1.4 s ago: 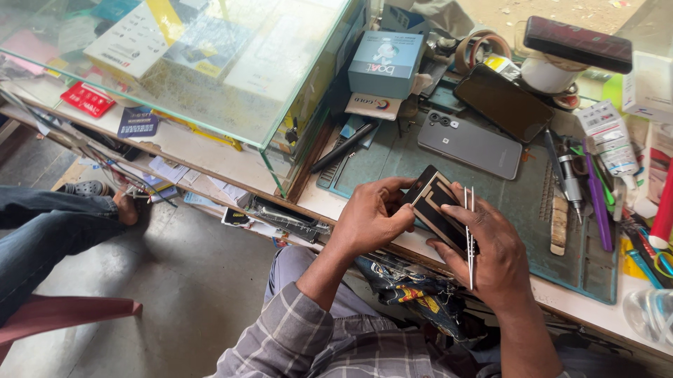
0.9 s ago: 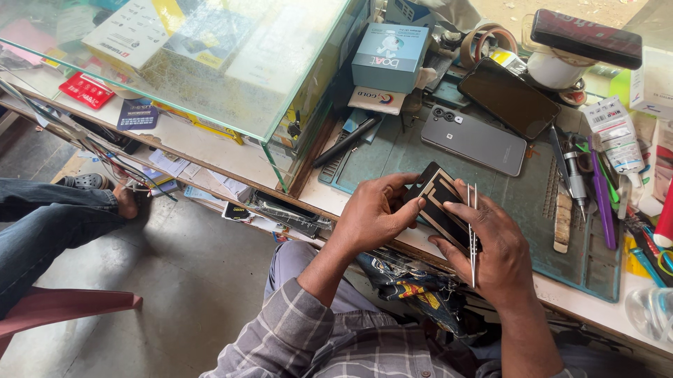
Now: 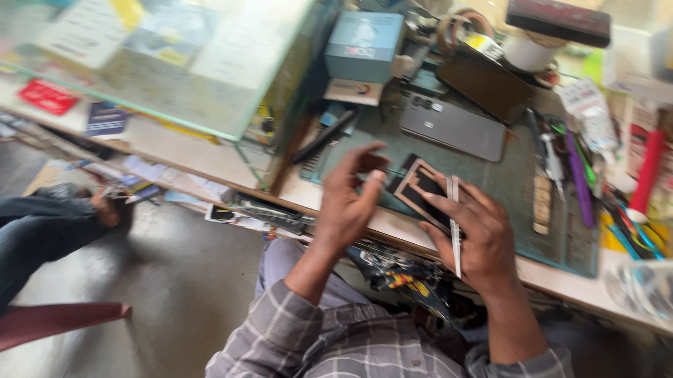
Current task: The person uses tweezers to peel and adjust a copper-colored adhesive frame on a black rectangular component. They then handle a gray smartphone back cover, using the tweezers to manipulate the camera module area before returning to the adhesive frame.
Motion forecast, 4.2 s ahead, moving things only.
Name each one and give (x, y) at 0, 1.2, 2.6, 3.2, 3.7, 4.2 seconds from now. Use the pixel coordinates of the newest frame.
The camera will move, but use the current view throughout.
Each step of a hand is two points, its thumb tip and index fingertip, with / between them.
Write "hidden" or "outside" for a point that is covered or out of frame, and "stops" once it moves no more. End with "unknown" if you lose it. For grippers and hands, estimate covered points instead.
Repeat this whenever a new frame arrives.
metal tweezers: (455, 226) (534, 230) (517, 250) (529, 254) (517, 262) (508, 265)
left hand: (379, 177)/(383, 148) (437, 232)/(431, 188) (435, 223)/(423, 183) (434, 222)/(422, 184) stops
right hand: (422, 227)/(431, 197) (513, 208)/(517, 194) (484, 239)/(490, 237) (487, 240)/(496, 238) (481, 244)/(488, 240) (476, 245)/(483, 242)

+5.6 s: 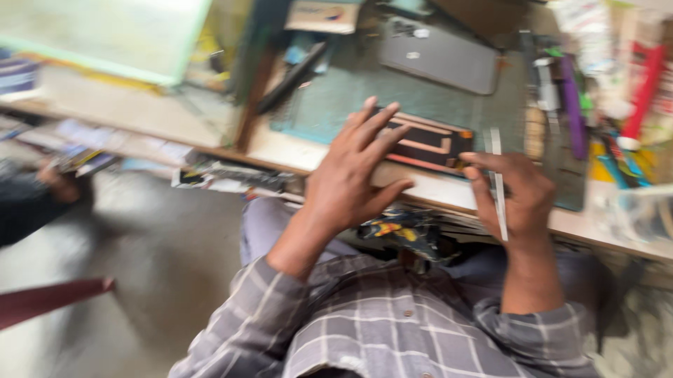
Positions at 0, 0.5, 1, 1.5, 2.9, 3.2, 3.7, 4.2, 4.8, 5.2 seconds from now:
metal tweezers: (497, 185) (508, 168) (550, 11) (497, 21) (522, 40) (520, 37) (518, 37) (517, 31) (532, 16) (542, 1)
gray smartphone back cover: (439, 57) (439, 57) (439, 57) (439, 57) (448, 45) (450, 44) (453, 37) (459, 24) (460, 27) (463, 14)
left hand: (409, 183)/(405, 126) (404, 176)/(406, 125) (363, 120)/(358, 117) (394, 90)/(388, 78) (381, 58)/(384, 33) (387, 58)/(388, 31) (402, 40)/(394, 17) (413, 16)/(406, 6) outside outside
right hand: (469, 167)/(473, 157) (473, 146)/(480, 135) outside (473, 18)/(474, 4) (488, 91)/(502, 30) (487, 87)/(502, 32) (486, 87)/(504, 28) (480, 86)/(507, 23) (495, 70)/outside (502, 52)/outside

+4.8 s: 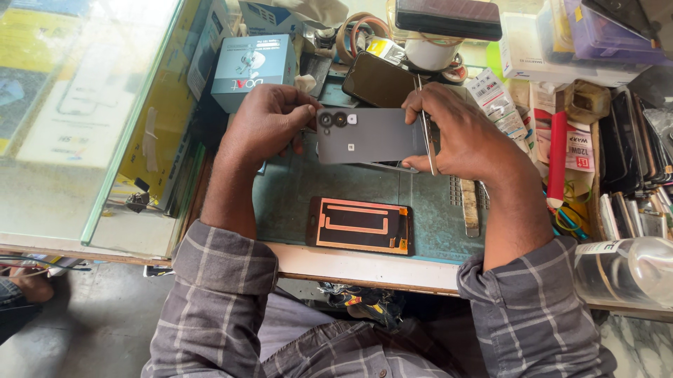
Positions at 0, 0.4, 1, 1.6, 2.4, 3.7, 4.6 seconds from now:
metal tweezers: (426, 126) (428, 118) (427, 115) (431, 112) (432, 110) (435, 113) (436, 122)
gray smartphone back cover: (371, 135) (371, 127) (371, 123) (373, 118) (372, 117) (355, 185) (352, 186)
left hand: (311, 112)/(318, 113) (310, 112)/(315, 111) (311, 115)/(310, 114) (310, 103)/(313, 105) (313, 106)/(314, 109) (342, 130)/(364, 120) (340, 134)/(368, 122)
right hand: (408, 167)/(414, 116) (409, 154)/(418, 110) (411, 149)/(418, 107) (411, 145)/(421, 104) (413, 144)/(423, 104) (388, 121)/(389, 102) (387, 128)/(391, 119)

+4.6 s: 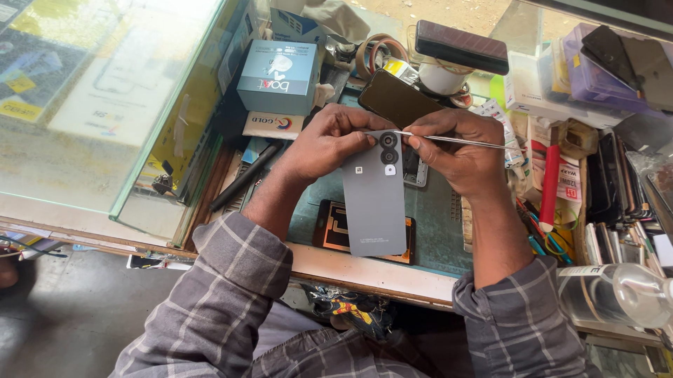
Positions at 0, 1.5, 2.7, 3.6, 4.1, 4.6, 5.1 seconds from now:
metal tweezers: (461, 141) (461, 143) (465, 138) (463, 145) (465, 141) (479, 130) (449, 143)
gray smartphone back cover: (374, 193) (379, 195) (374, 197) (372, 199) (370, 195) (373, 189) (380, 164)
left hand: (368, 143)/(394, 134) (369, 143)/(394, 136) (365, 141)/(393, 133) (365, 140)/(394, 135) (365, 139)/(391, 132) (361, 133)/(385, 125) (352, 114)/(374, 104)
right hand: (413, 142)/(418, 134) (414, 144)/(420, 136) (417, 142)/(421, 131) (412, 140)/(421, 134) (417, 134)/(426, 127) (430, 123)/(430, 115) (408, 130)/(404, 127)

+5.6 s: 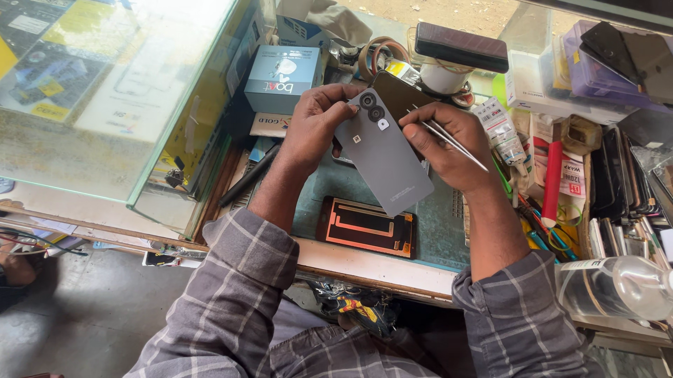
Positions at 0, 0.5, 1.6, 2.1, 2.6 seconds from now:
metal tweezers: (448, 139) (460, 135) (429, 138) (426, 153) (409, 160)
gray smartphone back cover: (384, 153) (392, 155) (381, 118) (384, 149) (369, 151)
left hand: (352, 109)/(370, 99) (357, 111)/(374, 99) (337, 95)/(355, 75) (300, 73)/(313, 59) (331, 83)/(350, 73)
right hand: (404, 133)/(404, 127) (418, 122)/(414, 132) (385, 162)/(409, 117) (395, 178)/(409, 143) (381, 182)/(393, 149)

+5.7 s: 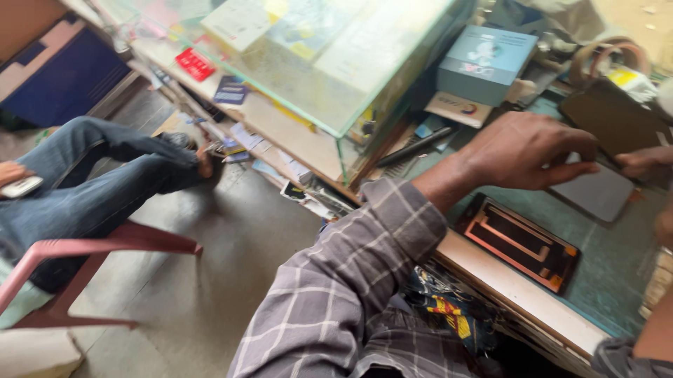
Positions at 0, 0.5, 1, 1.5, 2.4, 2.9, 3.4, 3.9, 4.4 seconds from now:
black display panel with copper adhesive frame: (518, 244) (518, 244) (518, 244) (518, 244) (497, 217) (493, 220) (496, 225) (492, 223) (480, 212)
metal tweezers: hidden (662, 192) (633, 173) (534, 224) (537, 221) (540, 210) (605, 175) (602, 185) (520, 203)
left hand: (593, 171)/(584, 160) (561, 167)/(555, 163) (566, 151)/(557, 148) (565, 121)/(540, 123) (472, 191)/(454, 179) (457, 204)/(459, 173) (487, 277)/(492, 227) (491, 318)/(509, 250) (492, 331)/(518, 244)
right hand: (654, 209)/(622, 188) (634, 161)/(609, 169) (603, 160)/(607, 154) (505, 271)/(519, 213) (497, 236)/(519, 213) (502, 210)/(510, 196) (582, 155)/(583, 135) (555, 169)/(544, 159) (482, 205)/(481, 196)

